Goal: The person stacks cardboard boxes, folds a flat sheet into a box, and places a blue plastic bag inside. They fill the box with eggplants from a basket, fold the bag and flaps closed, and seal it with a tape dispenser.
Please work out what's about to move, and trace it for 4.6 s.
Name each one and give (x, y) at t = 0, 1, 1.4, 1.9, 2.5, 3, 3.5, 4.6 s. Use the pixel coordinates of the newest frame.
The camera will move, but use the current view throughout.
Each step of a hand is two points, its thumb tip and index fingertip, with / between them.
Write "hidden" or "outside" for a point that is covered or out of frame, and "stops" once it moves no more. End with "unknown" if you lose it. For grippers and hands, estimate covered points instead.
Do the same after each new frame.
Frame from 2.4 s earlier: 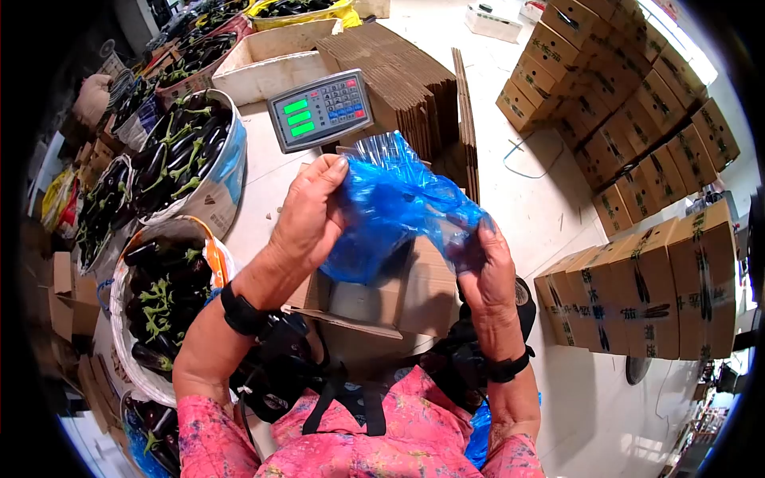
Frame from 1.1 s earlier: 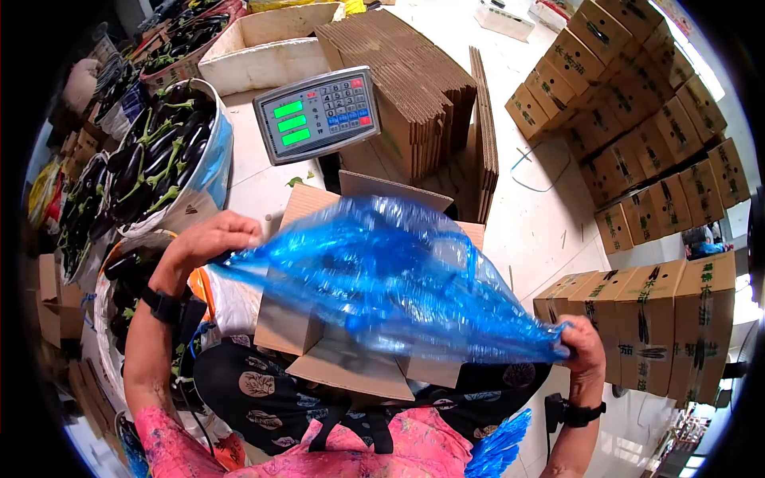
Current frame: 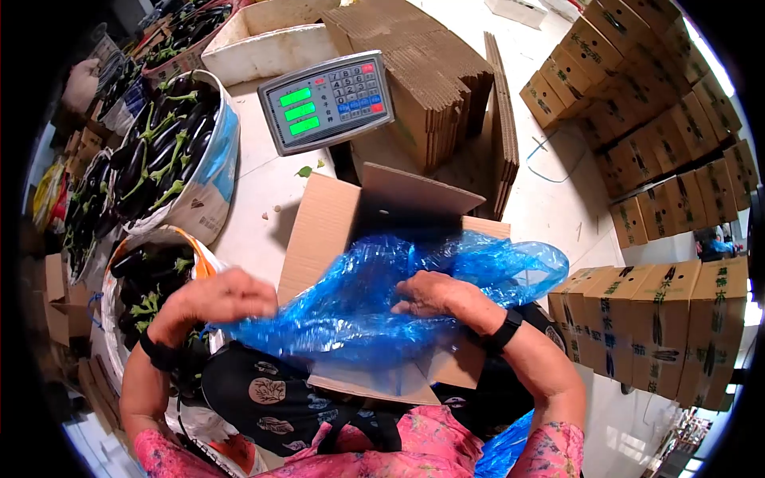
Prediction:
blue plastic bag: (382, 299) (387, 222) (389, 241) (395, 238) (407, 243) (410, 253) (374, 318) (386, 291)
left hand: (272, 305)/(268, 310) (276, 148)/(281, 160) (298, 199)/(296, 212) (290, 216)/(292, 204) (354, 252)/(366, 193) (377, 280)/(396, 234) (271, 381)/(274, 377) (282, 302)/(281, 304)
right hand: (397, 305)/(402, 288) (488, 177)/(478, 191) (486, 198)/(487, 198) (422, 301)/(430, 259) (470, 262)/(467, 271) (473, 282)/(467, 287) (415, 430)/(416, 428) (466, 342)/(487, 314)

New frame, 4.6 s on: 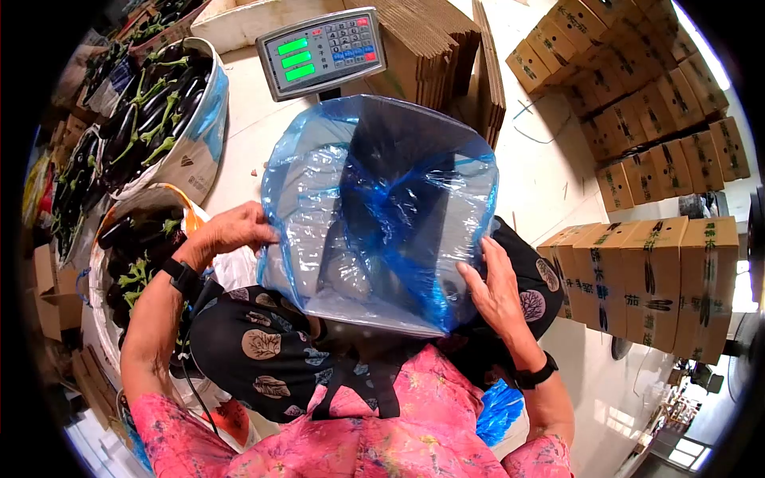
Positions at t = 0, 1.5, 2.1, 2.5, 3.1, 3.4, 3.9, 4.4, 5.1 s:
blue plastic bag: (382, 215) (370, 232) (373, 228) (369, 224) (387, 221) (400, 211) (394, 196) (391, 201) (396, 202)
open cardboard box: (382, 225) (367, 217) stops
dark purple eggplant: hidden hidden hidden hidden (152, 338) (152, 338) (160, 340) (153, 338) (259, 232)
left hand: (276, 234)/(274, 238) (347, 204)/(372, 187) (333, 155)/(344, 146) (315, 156)/(330, 143) (321, 204)/(331, 184) (220, 283)/(220, 267) (163, 336)/(150, 344) (138, 339)/(154, 322) (254, 239)/(248, 214)
right hand: (464, 268)/(484, 240) (387, 276)/(376, 266) (365, 246)/(378, 231) (360, 268)/(361, 259) (385, 245)/(369, 231) (389, 246)/(389, 245) (371, 262)/(367, 256) (378, 244)/(381, 238) (274, 252)/(286, 211)

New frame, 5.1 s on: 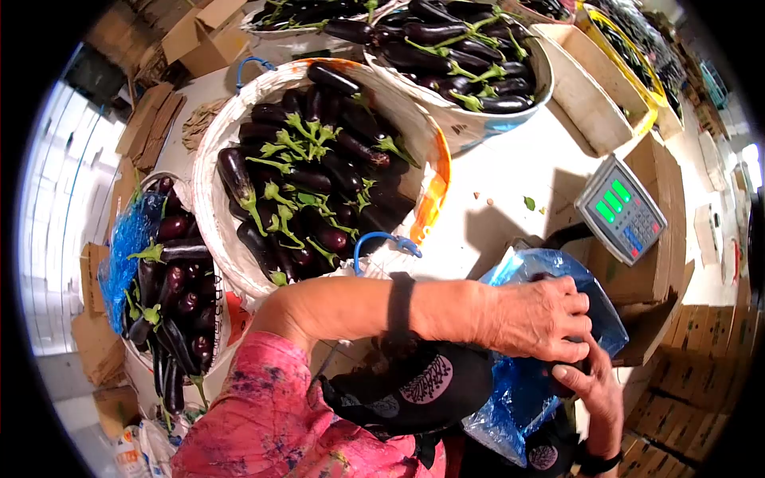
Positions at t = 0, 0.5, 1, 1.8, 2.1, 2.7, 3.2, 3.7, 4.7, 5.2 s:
dark purple eggplant: (365, 123) (365, 123) (365, 123) (365, 123) (365, 116) (431, 150) (579, 274) (611, 323) (567, 277) (572, 325)
dark purple eggplant: (335, 80) (335, 80) (335, 80) (335, 80) (335, 80) (384, 176) (579, 306) (583, 353) (543, 330) (528, 329)
left hand: (549, 347)/(573, 339) (361, 216)/(367, 213) (352, 179)/(354, 176) (404, 164)/(405, 161) (405, 133)/(406, 131) (351, 69)/(373, 74) (517, 413)/(534, 404) (596, 392)/(636, 287) (587, 300)/(588, 265) (585, 343)/(583, 316)
right hand: (554, 373)/(560, 337) (551, 360)/(547, 359) (503, 347)/(501, 342) (494, 364)/(493, 365) (493, 366)/(492, 369) (543, 331)/(536, 343) (614, 333)/(579, 295) (575, 416)/(599, 342) (544, 335)/(538, 341) (518, 334)/(516, 340)

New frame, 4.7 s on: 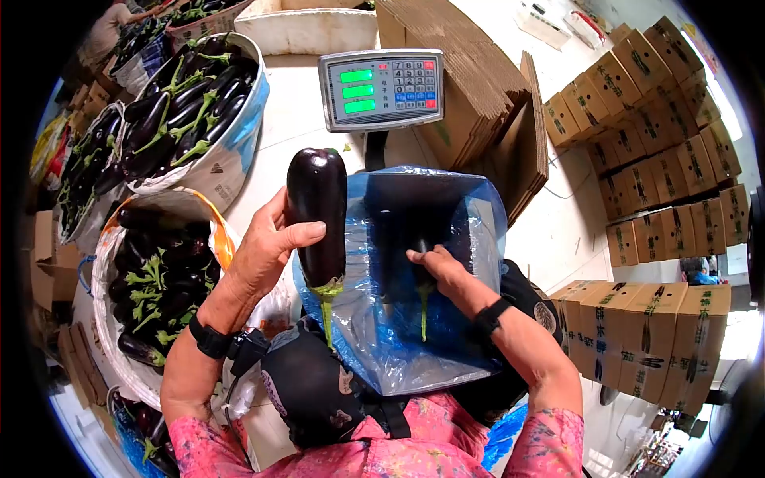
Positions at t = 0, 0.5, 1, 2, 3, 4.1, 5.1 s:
dark purple eggplant: (318, 215) (386, 236) (399, 241) hidden hidden hidden hidden
slender purple eggplant: hidden hidden hidden (158, 293) (172, 265) (152, 258) (407, 238)
left hand: (320, 229)/(323, 188) (395, 249)/(388, 220) (430, 248)/(413, 248) (237, 358)/(249, 344) (175, 268)/(168, 258) (156, 315)/(161, 301) (402, 261)/(401, 256)
right hand: (408, 251)/(416, 257) (405, 263)/(411, 267) (457, 257)/(455, 248) (436, 239)/(435, 219) (447, 233)/(449, 221) (437, 244)/(437, 218) (480, 325)/(482, 273)

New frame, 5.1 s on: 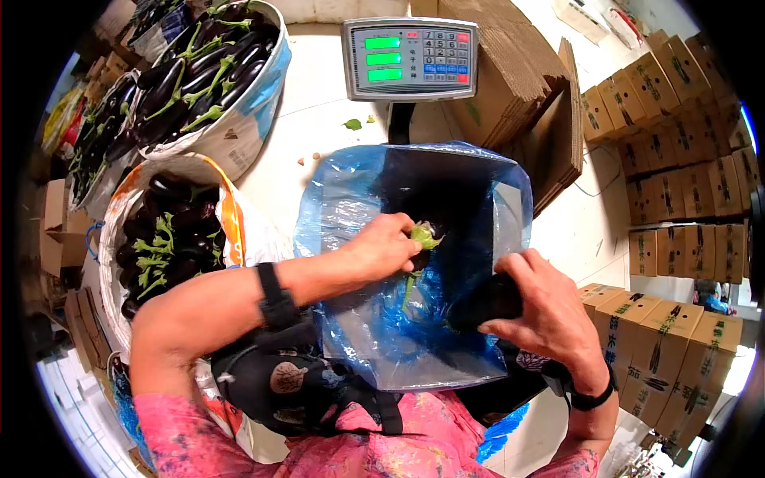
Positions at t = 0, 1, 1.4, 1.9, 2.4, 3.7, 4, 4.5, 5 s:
dark purple eggplant: (488, 301) (545, 264) (486, 291) (454, 294) hidden hidden hidden hidden hidden
dark purple eggplant: hidden hidden hidden hidden (168, 227) (184, 225) (74, 300) (427, 346) (453, 324)
left hand: (418, 245)/(417, 239) (473, 269)/(477, 232) (460, 224)/(462, 238) (458, 261)/(442, 247) (413, 211)/(421, 199) (203, 241)/(185, 224) (122, 286)/(95, 263) (368, 343)/(393, 281) (433, 309)/(450, 248)
right hand: (494, 327)/(505, 271) (565, 289)/(592, 240) (480, 359)/(530, 317) (451, 383)/(442, 368) (456, 386)/(434, 373) (401, 354)/(399, 328) (368, 348)/(363, 320) (466, 249)/(434, 228) (504, 265)/(467, 236)

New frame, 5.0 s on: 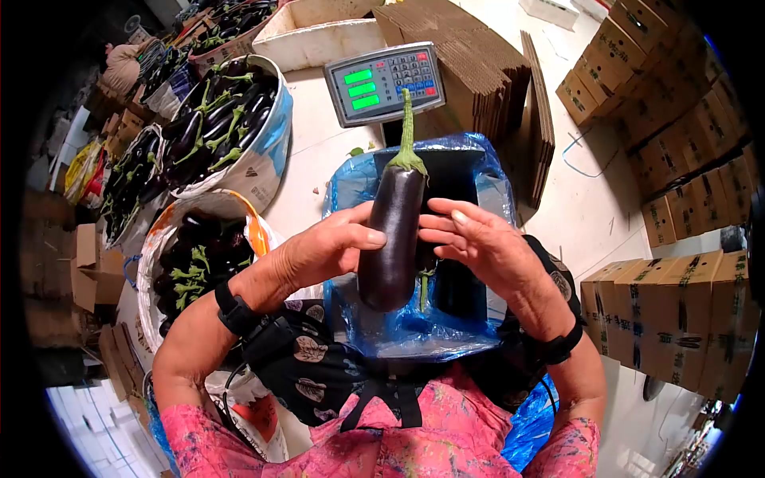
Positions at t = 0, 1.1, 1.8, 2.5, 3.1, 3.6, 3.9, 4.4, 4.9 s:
dark purple eggplant: (392, 237) (429, 289) hidden hidden hidden hidden hidden hidden hidden
dark purple eggplant: hidden hidden (251, 281) (188, 254) (330, 271) (420, 277) (408, 288) hidden hidden
left hand: (387, 240)/(414, 211) (438, 290)/(434, 276) (250, 293)/(244, 272) (206, 271)/(200, 254) (318, 261)/(334, 244) (269, 242)/(274, 229) (269, 279)/(273, 268) (251, 307)/(255, 297) (221, 290)/(214, 272)
right hand: (455, 212)/(430, 203) (434, 255)/(431, 246) (431, 274)/(434, 268) (414, 273)/(417, 265) (346, 212)/(330, 201) (421, 242)/(437, 231) (393, 260)/(414, 241) (421, 268)/(423, 244) (430, 257)/(428, 246)

